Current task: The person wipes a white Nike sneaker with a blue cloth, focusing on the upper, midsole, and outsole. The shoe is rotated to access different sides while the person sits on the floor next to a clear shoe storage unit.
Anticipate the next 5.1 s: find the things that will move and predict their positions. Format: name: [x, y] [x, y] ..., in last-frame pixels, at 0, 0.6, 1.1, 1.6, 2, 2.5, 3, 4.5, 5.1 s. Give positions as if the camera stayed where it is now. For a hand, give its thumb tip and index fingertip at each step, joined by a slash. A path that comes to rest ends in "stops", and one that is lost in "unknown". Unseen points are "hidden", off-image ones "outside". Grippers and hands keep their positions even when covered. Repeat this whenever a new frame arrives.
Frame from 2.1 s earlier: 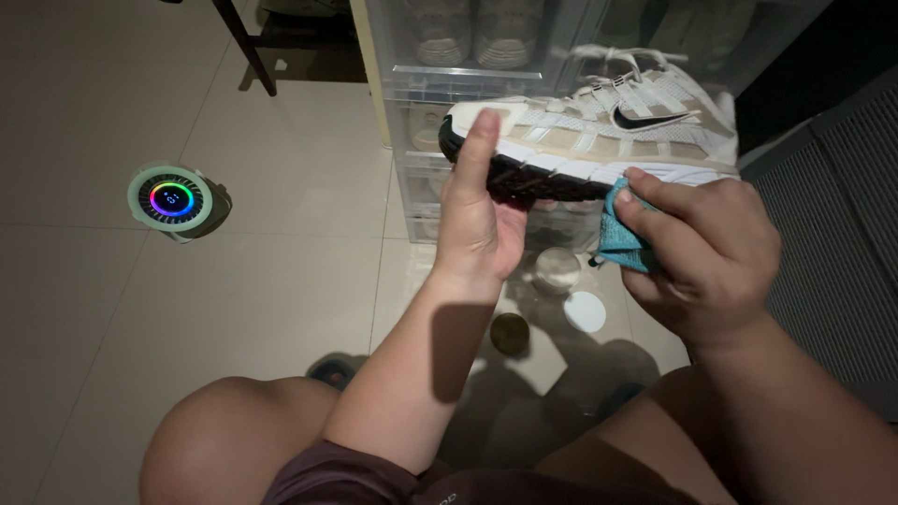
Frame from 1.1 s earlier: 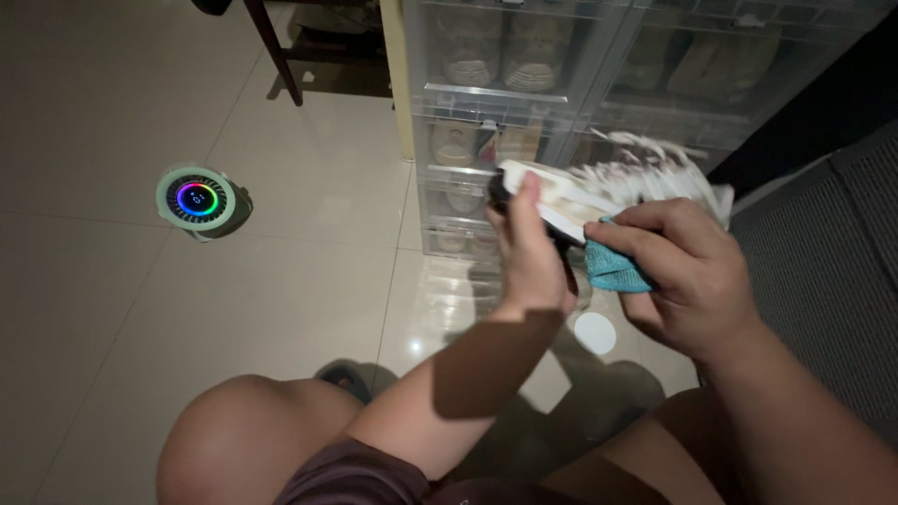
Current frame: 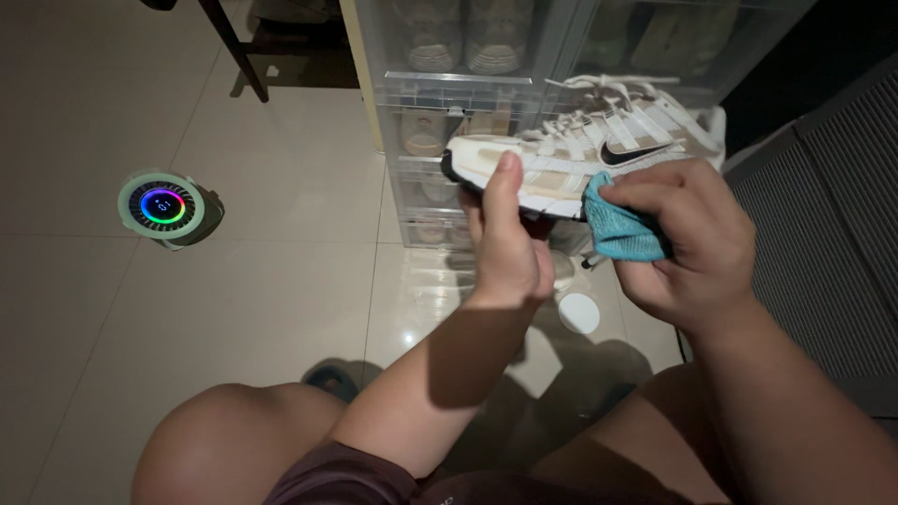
white and beige Nike sneaker: [589, 157] [568, 160] [564, 153] [572, 132] [568, 127] [555, 137] [559, 141] [567, 150] [584, 139]
blue cleaning cloth: [619, 224] [605, 236] [599, 229] [609, 214] [635, 188] [647, 176] [666, 171] [579, 227] [579, 223]
left hand: [504, 162]/[508, 143] [484, 186]/[493, 163] [479, 184]/[468, 148] [468, 167]/[484, 128] [467, 168]/[491, 135] [477, 184]/[485, 144] [479, 187]/[484, 146] [487, 185]/[494, 149] [461, 168]/[503, 141]
right hand: [605, 223]/[612, 194] [602, 237]/[596, 198] [590, 232]/[599, 191] [614, 218]/[607, 182] [642, 194]/[643, 155] [652, 180]/[648, 151] [667, 171]/[660, 143] [587, 237]/[580, 198] [591, 235]/[584, 191]

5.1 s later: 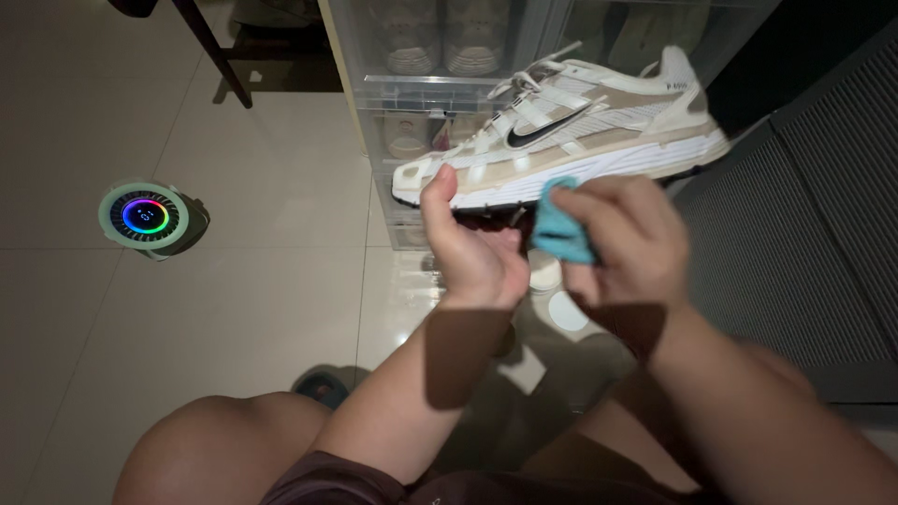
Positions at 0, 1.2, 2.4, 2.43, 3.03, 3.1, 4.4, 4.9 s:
white and beige Nike sneaker: [564, 140] [449, 127] [462, 156] [459, 156] [453, 144] [450, 142] [454, 148] [461, 149]
blue cleaning cloth: [560, 224] [592, 258] [566, 262] [566, 263] [567, 267] [569, 270] [577, 303] [581, 308]
left hand: [442, 171]/[485, 144] [447, 168]/[433, 125] [438, 155]/[458, 131] [433, 154]/[457, 130] [434, 153]/[449, 125] [430, 154]/[445, 122] [420, 168]/[477, 130] [416, 173]/[480, 126]
right hand: [572, 236]/[564, 192] [598, 208]/[593, 195] [553, 278]/[545, 232] [555, 279]/[547, 232] [554, 279]/[547, 236] [562, 284]/[553, 240] [568, 308]/[573, 273] [573, 321]/[579, 279]

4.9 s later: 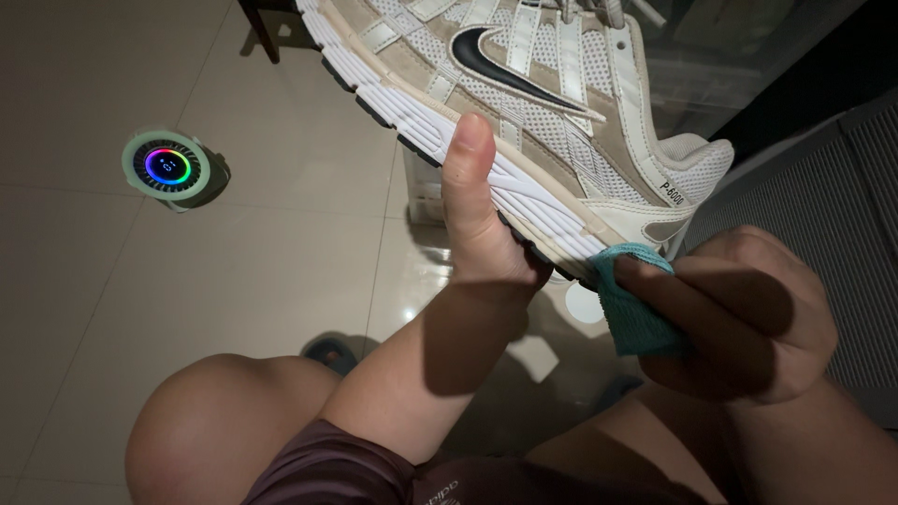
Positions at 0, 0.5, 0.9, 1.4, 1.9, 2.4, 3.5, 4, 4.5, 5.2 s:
white and beige Nike sneaker: [516, 109] [518, 107] [520, 101] [518, 101] [536, 103] [539, 102] [522, 120] [523, 115] [517, 98] [550, 105]
blue cleaning cloth: [634, 302] [638, 301] [635, 286] [638, 286] [648, 298] [650, 297] [639, 321] [638, 322] [652, 250] [619, 250]
left hand: [465, 132]/[537, 85] [467, 124]/[542, 88] [483, 122]/[518, 92] [502, 141]/[476, 83] [482, 161]/[484, 104] [457, 172]/[485, 106] [397, 165]/[473, 84] [399, 152]/[486, 102] [512, 103]/[483, 88] [589, 138]/[523, 95]
right hand: [622, 314]/[638, 269] [618, 314]/[637, 260] [614, 310]/[626, 242] [602, 290]/[604, 227] [615, 293]/[620, 243] [621, 295]/[626, 242] [606, 303]/[615, 262] [612, 292]/[618, 254] [639, 257]/[651, 214] [605, 262]/[608, 218]

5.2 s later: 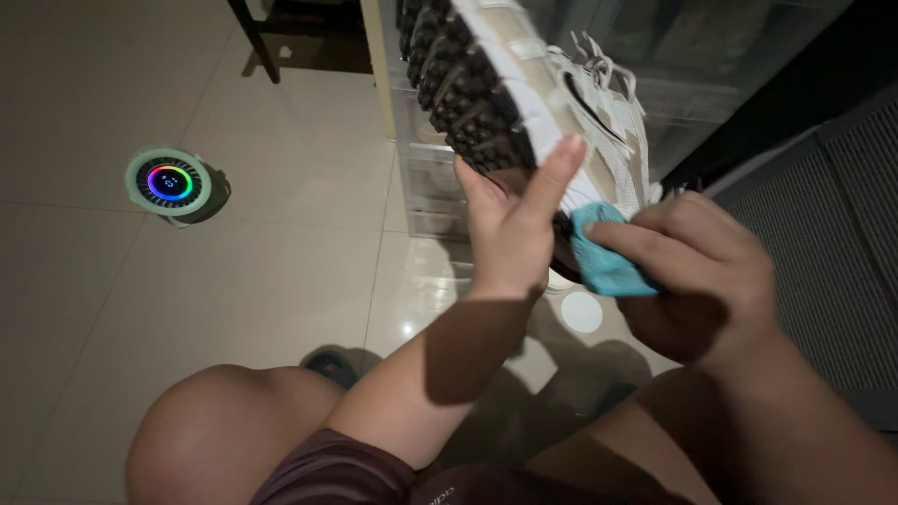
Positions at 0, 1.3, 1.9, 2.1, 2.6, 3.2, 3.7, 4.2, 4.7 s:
white and beige Nike sneaker: [540, 123] [505, 132] [515, 134] [548, 158] [549, 146] [508, 140] [506, 148] [500, 138] [507, 147]
blue cleaning cloth: [606, 255] [608, 242] [610, 234] [614, 230] [610, 229] [599, 239] [597, 247] [599, 250] [615, 256]
left hand: [576, 153]/[516, 114] [528, 155]/[512, 139] [550, 159]/[488, 134] [582, 185]/[530, 160] [573, 175]/[524, 151] [506, 140]/[479, 121] [461, 122]/[516, 100] [477, 129]/[500, 106] [432, 117]/[505, 86]
right hand: [594, 267]/[595, 226] [600, 266]/[603, 219] [624, 243]/[604, 211] [628, 242]/[609, 200] [625, 245]/[607, 205] [612, 251]/[590, 214] [607, 262]/[593, 221] [584, 265]/[590, 226] [601, 283]/[613, 235]

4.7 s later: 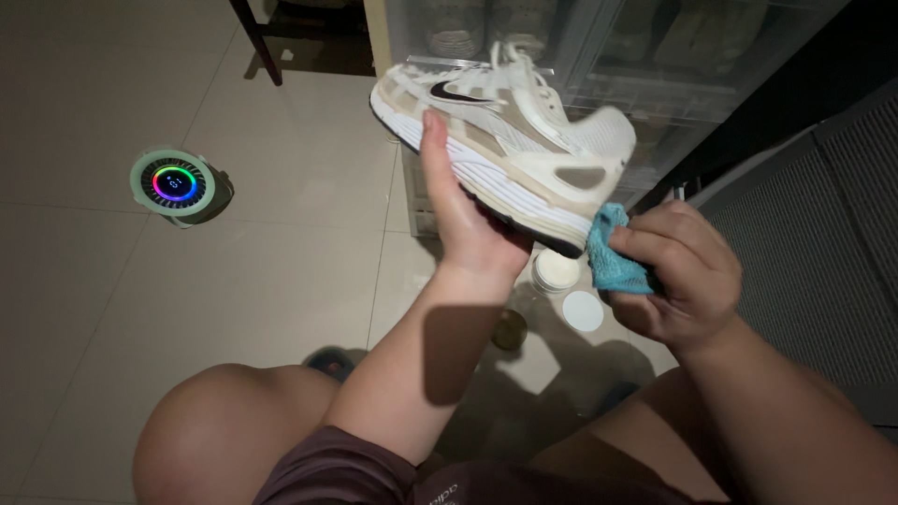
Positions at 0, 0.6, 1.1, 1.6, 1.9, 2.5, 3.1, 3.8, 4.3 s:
white and beige Nike sneaker: [505, 147] [464, 118] [466, 144] [459, 167] [453, 201] [464, 213] [469, 212] [473, 203] [465, 157]
blue cleaning cloth: [615, 254] [620, 239] [646, 254] [618, 251] [582, 297] [557, 282] [547, 264] [573, 279] [622, 219]
left hand: [431, 119]/[503, 87] [455, 130]/[485, 90] [486, 145]/[499, 132] [474, 161]/[476, 158] [464, 193]/[474, 194] [476, 205]/[473, 208] [481, 206]/[484, 212] [485, 196]/[496, 192] [502, 171]/[471, 154]
right hand: [600, 281]/[612, 233] [616, 236]/[624, 210] [651, 197]/[617, 191] [612, 230]/[612, 220] [582, 274]/[579, 264] [560, 256]/[565, 256] [541, 271]/[554, 254] [582, 250]/[571, 254] [655, 187]/[618, 192]

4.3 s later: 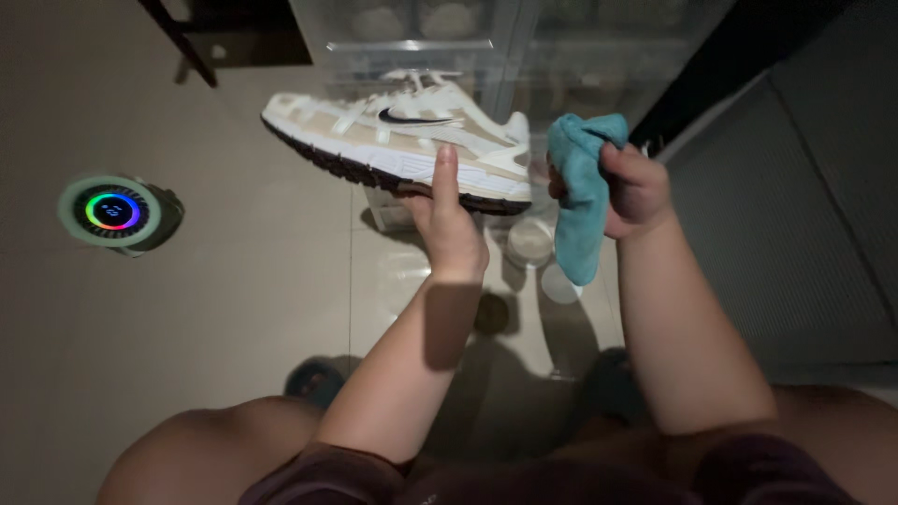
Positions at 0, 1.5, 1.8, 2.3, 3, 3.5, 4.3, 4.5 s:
white and beige Nike sneaker: [404, 143] [423, 84] [425, 90] [429, 97] [421, 100] [428, 105] [464, 108] [481, 104]
blue cleaning cloth: [581, 189] [539, 208] [566, 202] [577, 212] [577, 211] [581, 206] [616, 192] [614, 188]
left hand: [445, 155]/[413, 137] [449, 131]/[454, 99] [455, 131]/[451, 85] [476, 143]/[463, 102] [466, 149]/[443, 100] [465, 148]/[450, 103] [496, 149]/[493, 87] [506, 161]/[462, 83]
right hand: [610, 151]/[574, 160] [558, 237]/[525, 182] [577, 222]/[547, 165] [569, 246]/[558, 181] [568, 237]/[555, 185] [565, 224]/[550, 180] [625, 196]/[621, 151] [614, 178]/[616, 152]

